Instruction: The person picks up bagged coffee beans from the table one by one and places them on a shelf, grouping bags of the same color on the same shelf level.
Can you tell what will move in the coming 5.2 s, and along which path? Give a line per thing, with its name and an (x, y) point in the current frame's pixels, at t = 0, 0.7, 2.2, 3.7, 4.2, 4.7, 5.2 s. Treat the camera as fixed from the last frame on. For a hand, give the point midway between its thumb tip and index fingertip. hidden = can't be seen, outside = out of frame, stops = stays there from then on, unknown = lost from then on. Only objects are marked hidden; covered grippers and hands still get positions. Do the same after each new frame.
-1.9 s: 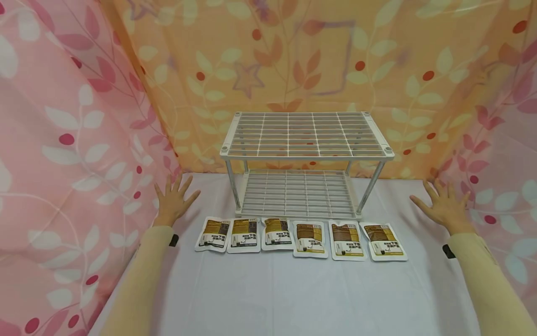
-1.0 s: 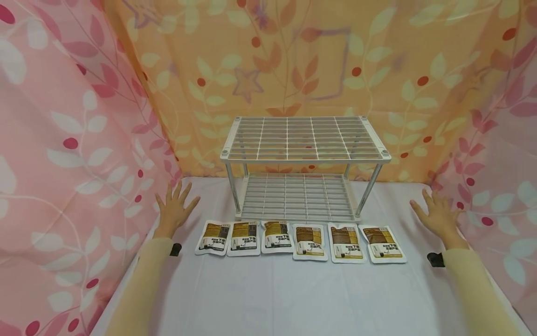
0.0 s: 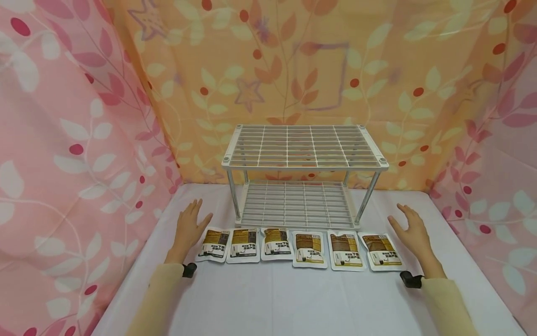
left hand: (203, 208) (218, 218) (250, 232) (267, 247) (267, 249) stops
right hand: (396, 212) (381, 218) (315, 232) (281, 248) stops

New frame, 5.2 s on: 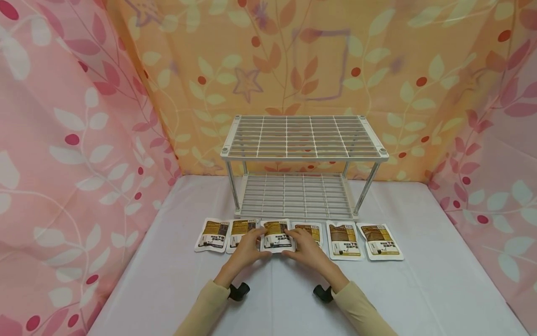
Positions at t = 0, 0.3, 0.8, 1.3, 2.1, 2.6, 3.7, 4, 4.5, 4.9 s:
white, gold and black coffee bag: (277, 234) (279, 232) (285, 221) (291, 214) (304, 198) (314, 189) (337, 166) (344, 162) (351, 153) (355, 148)
left hand: (269, 243) (271, 240) (276, 231) (282, 224) (294, 210) (303, 202) (326, 178) (333, 172) (342, 164) (348, 159)
right hand: (282, 243) (285, 240) (293, 231) (299, 226) (315, 212) (325, 205) (352, 182) (359, 177) (367, 166) (369, 159)

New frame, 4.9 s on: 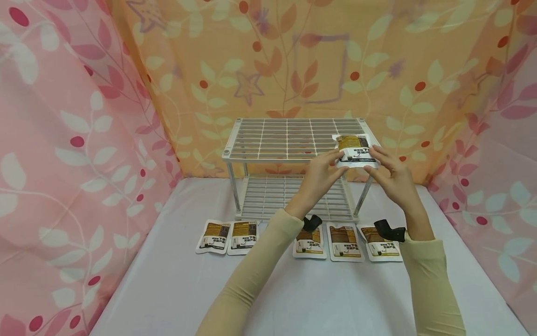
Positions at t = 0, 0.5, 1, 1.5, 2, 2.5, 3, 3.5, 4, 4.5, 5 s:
left hand: (347, 161) (349, 155) (350, 153) (348, 152) (339, 159) (326, 172) (311, 181) (298, 190) (285, 200) (273, 211) (259, 220)
right hand: (368, 160) (369, 154) (371, 151) (369, 154) (366, 160) (358, 171) (344, 180) (331, 187) (313, 198) (297, 209) (278, 224)

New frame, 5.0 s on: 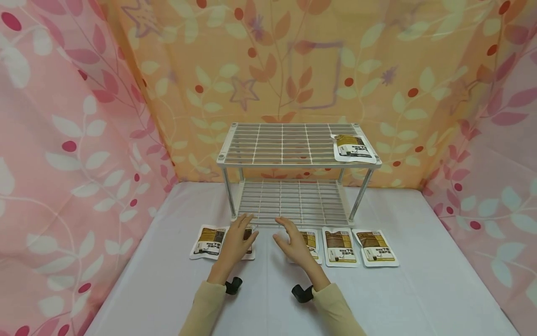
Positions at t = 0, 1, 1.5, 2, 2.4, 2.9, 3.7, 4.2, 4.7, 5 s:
white, gold and black coffee bag: (248, 243) (248, 243) (239, 238) (243, 237) (246, 236) (250, 232) (260, 226) (269, 220) (279, 211) (285, 202)
left hand: (254, 225) (235, 241) (232, 244) (234, 246) (239, 248) (243, 244) (257, 238) (268, 233) (276, 224) (281, 217)
right hand: (273, 229) (251, 243) (248, 246) (250, 248) (254, 248) (258, 244) (273, 239) (284, 234) (293, 226) (299, 219)

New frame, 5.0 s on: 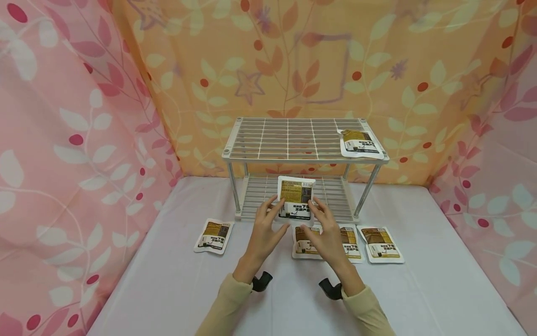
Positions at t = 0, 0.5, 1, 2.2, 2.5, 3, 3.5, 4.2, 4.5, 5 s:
white, gold and black coffee bag: (295, 199) (301, 187) (304, 174) (304, 152) (305, 149) stops
left hand: (286, 213) (291, 203) (294, 192) (295, 164) (295, 160) (295, 157) (295, 155) (295, 156) (292, 162) (278, 180)
right hand: (304, 215) (311, 205) (314, 194) (317, 164) (317, 160) (316, 157) (316, 154) (315, 157) (313, 160) (302, 176)

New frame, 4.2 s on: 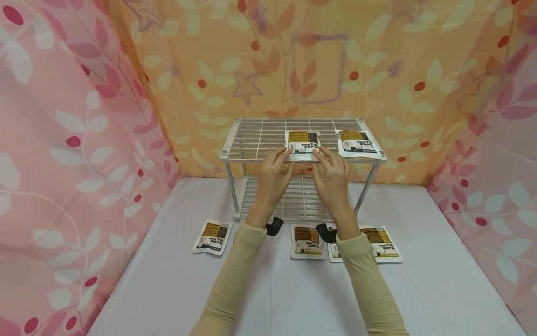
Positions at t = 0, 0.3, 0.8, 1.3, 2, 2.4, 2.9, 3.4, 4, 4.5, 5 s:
white, gold and black coffee bag: (212, 237) (212, 237) (212, 237) (212, 237) (212, 237) (212, 237) (212, 237) (212, 237) (217, 239) (220, 239) (223, 237)
left hand: (292, 156) (289, 162) (276, 180) (264, 195) (240, 212) (232, 220) (220, 232) (207, 239) (203, 246) stops
right hand: (313, 157) (311, 160) (300, 176) (285, 191) (266, 213) (254, 224) (244, 238) (232, 245) (223, 247) stops

